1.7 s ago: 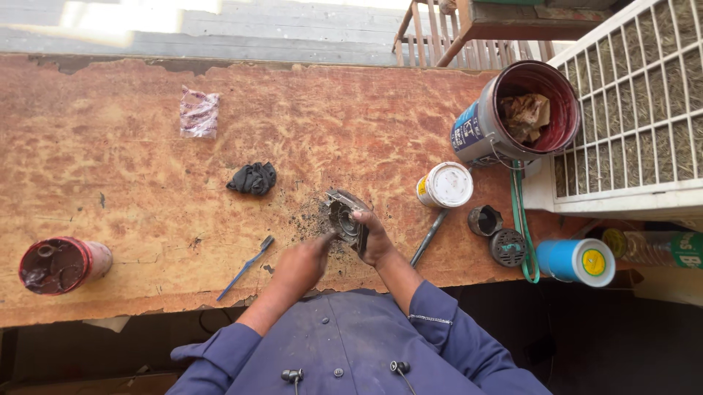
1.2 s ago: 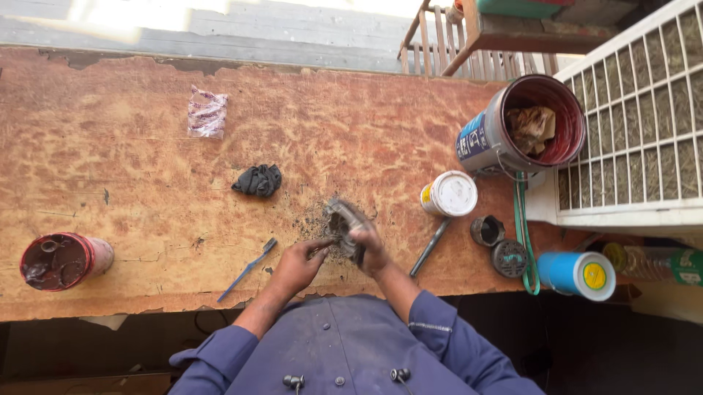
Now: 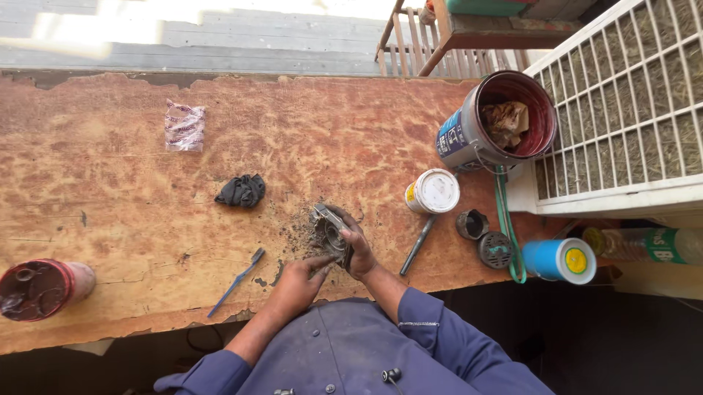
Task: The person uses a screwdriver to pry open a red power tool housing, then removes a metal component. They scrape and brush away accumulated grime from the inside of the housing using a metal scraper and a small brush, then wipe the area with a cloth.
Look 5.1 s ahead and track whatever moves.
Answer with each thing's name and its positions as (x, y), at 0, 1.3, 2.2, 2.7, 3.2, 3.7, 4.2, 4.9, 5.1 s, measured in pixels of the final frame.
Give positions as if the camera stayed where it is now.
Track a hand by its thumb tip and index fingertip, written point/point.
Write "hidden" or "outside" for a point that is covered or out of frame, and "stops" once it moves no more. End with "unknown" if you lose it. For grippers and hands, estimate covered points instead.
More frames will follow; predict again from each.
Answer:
grimy square metal housing: (332, 234) (305, 224) (305, 232) (322, 230) (335, 244) (339, 242) (343, 231) (351, 222) (346, 227)
small yellow screwdriver: (322, 264) (259, 261) (188, 304) (197, 309) (232, 281) (309, 248) (324, 249) (336, 259) (321, 256)
left hand: (328, 268)/(334, 252) (267, 267)/(271, 255) (191, 309)/(196, 297) (200, 313)/(205, 301) (237, 286)/(241, 271) (302, 267)/(310, 244) (319, 262)/(327, 246) (340, 267)/(345, 253) (324, 263)/(332, 245)
right hand: (345, 232)/(326, 206) (287, 254)/(298, 211) (277, 250)/(294, 213) (303, 244)/(347, 220) (384, 234)/(327, 213) (375, 235)/(328, 220) (375, 226)/(334, 211) (385, 232)/(348, 206) (381, 230)/(344, 207)

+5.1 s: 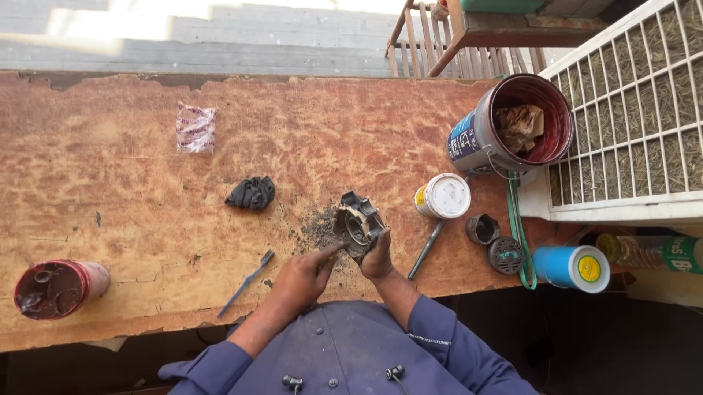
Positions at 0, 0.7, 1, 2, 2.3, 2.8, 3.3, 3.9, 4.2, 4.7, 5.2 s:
grimy square metal housing: (358, 225) (365, 230) (355, 236) (365, 234) (369, 234) (364, 238) (355, 233) (362, 241) (367, 241) (360, 244) (362, 215)
small yellow screwdriver: (333, 253) (349, 252) (332, 266) (334, 270) (334, 267) (330, 268) (330, 239) (325, 260) (332, 274) (336, 272) (301, 252)
left hand: (336, 261)/(344, 243) (350, 265)/(358, 251) (342, 269)/(351, 253) (335, 278)/(346, 255) (335, 278)/(345, 255) (333, 276)/(344, 255) (317, 263)/(327, 238) (327, 268)/(334, 248) (341, 278)/(348, 260) (343, 278)/(350, 262) (286, 278)/(301, 249)
right hand: (393, 229)/(356, 205) (382, 248)/(371, 204) (385, 230)/(357, 203) (391, 231)/(353, 202) (390, 232)/(354, 202) (385, 231)/(348, 203) (368, 219)/(341, 205) (388, 225)/(346, 208) (399, 229)/(355, 204) (372, 245)/(357, 200) (359, 198)/(378, 162)

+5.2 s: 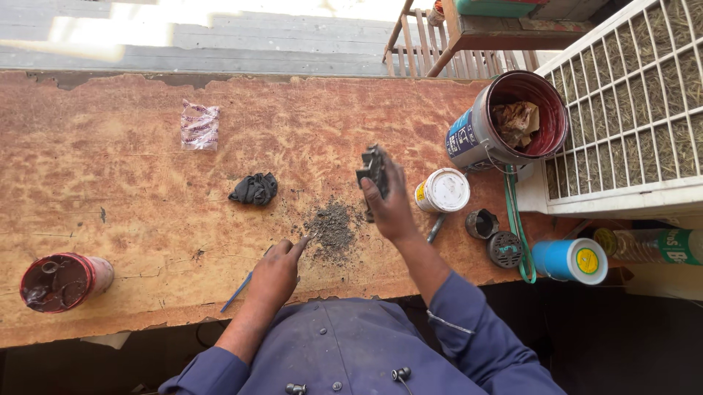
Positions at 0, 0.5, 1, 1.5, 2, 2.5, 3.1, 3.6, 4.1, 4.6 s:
grimy square metal housing: (373, 176) (325, 215) (331, 235) (321, 209) (316, 239) (329, 239) (356, 257) (356, 257) (356, 257) (351, 241)
small yellow screwdriver: (305, 240) (299, 253) (280, 266) (269, 272) (272, 272) hidden hidden hidden (272, 224) (220, 252)
dark crumpled cloth: (254, 190) (254, 190) (254, 190) (254, 190) (254, 190) (254, 190) (310, 213) (318, 233) (296, 209) (221, 213)
left hand: (291, 266)/(306, 237) (290, 276)/(301, 238) (280, 280)/(278, 244) (269, 279)/(269, 269) (271, 273)/(270, 274) (278, 246)/(265, 259) (301, 211)/(305, 216) (308, 244)/(301, 251) (298, 223)/(285, 199) (228, 258)/(216, 245)
right hand: (364, 181)/(382, 148) (338, 220)/(376, 168) (325, 241)/(346, 216) (349, 218)/(369, 188) (323, 254)/(333, 230) (327, 259)/(337, 228) (327, 250)/(328, 222) (326, 235)/(318, 221) (322, 205)/(312, 195) (336, 265)/(349, 218)

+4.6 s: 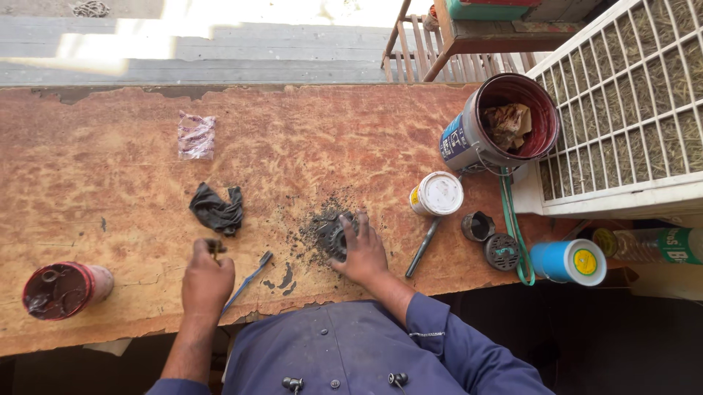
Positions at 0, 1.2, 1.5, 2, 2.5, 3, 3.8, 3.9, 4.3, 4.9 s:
grimy square metal housing: (338, 236) (347, 237) (368, 289) (360, 300) (364, 266) (362, 268) (390, 263) stops
small yellow screwdriver: (216, 251) (258, 272) (287, 279) (295, 274) (310, 287) (317, 286) (312, 272) (316, 281) (326, 296) (330, 291)
left hand: (224, 258)/(213, 245) (254, 291)/(255, 264) (289, 287)/(281, 264) (302, 280)/(303, 257) (310, 299)/(314, 278) (320, 294)/(325, 274) (309, 285)/(315, 263) (315, 291)/(325, 268) (325, 308)/(335, 287) (325, 308)/(332, 285)
right hand: (332, 264)/(343, 217) (354, 237)/(351, 202) (406, 234)/(344, 239) (380, 246)/(344, 227) (400, 228)/(345, 219) (380, 255)/(344, 230) (424, 224)/(371, 211) (423, 224)/(369, 212) (423, 224)/(363, 213) (432, 237)/(378, 208)

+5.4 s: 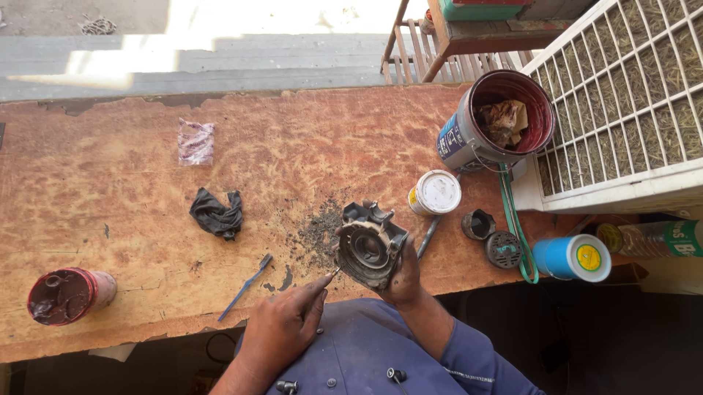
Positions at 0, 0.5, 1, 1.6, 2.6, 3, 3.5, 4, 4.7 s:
grimy square metal housing: (369, 245) (357, 252) (344, 252) (349, 249) (313, 271) (333, 266) (350, 260) (359, 246) (368, 239)
small yellow screwdriver: (326, 281) (317, 291) (307, 295) (294, 307) (132, 359) (186, 283) (227, 279) stops
blue toothbrush: (247, 285) (247, 285) (247, 285) (247, 285) (247, 285) (247, 285) (240, 286) (311, 280) (317, 256)
left hand: (323, 299)/(328, 277) (326, 303)/(333, 285) (319, 301)/(321, 286) (308, 298)/(318, 285) (258, 315)/(266, 298) (220, 285)/(229, 268) (233, 291)/(249, 262) (297, 281)/(296, 276) (308, 256)/(299, 254)
right hand: (414, 233)/(363, 206) (394, 222)/(341, 219) (371, 225)/(326, 233) (383, 217)/(330, 215) (365, 265)/(326, 226) (379, 255)/(343, 230) (393, 240)/(351, 222) (401, 223)/(352, 211) (407, 215)/(361, 201)

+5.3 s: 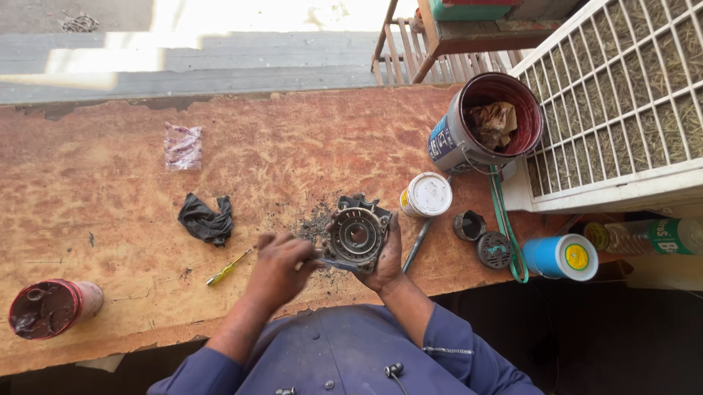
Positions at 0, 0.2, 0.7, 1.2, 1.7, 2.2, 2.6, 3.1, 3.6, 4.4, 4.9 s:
grimy square metal housing: (357, 234) (351, 236) (344, 246) (346, 248) (336, 256) (334, 252) (335, 255) (335, 252) (340, 249) (337, 263) (330, 265)
blue toothbrush: (335, 263) (336, 267) (300, 250) (319, 269) (308, 266) (295, 250) (320, 271) (328, 272) (333, 271) (309, 277) (311, 278)
left hand: (319, 262)/(305, 262) (314, 260)/(301, 261) (294, 250)/(279, 249) (294, 254)/(283, 254) (302, 262)/(288, 257) (283, 247)/(269, 243) (296, 259)/(304, 257) (307, 269)/(306, 264) (318, 274)/(314, 270) (273, 261)/(289, 256) (298, 272)/(271, 270)
right hand: (399, 211)/(351, 199) (393, 212)/(348, 198) (382, 217)/(333, 217) (377, 225)/(333, 218) (367, 229)/(322, 229) (362, 221)/(320, 222) (366, 220)/(321, 222) (372, 225)/(321, 227) (378, 228)/(329, 222) (365, 222)/(315, 237) (365, 231)/(316, 233)

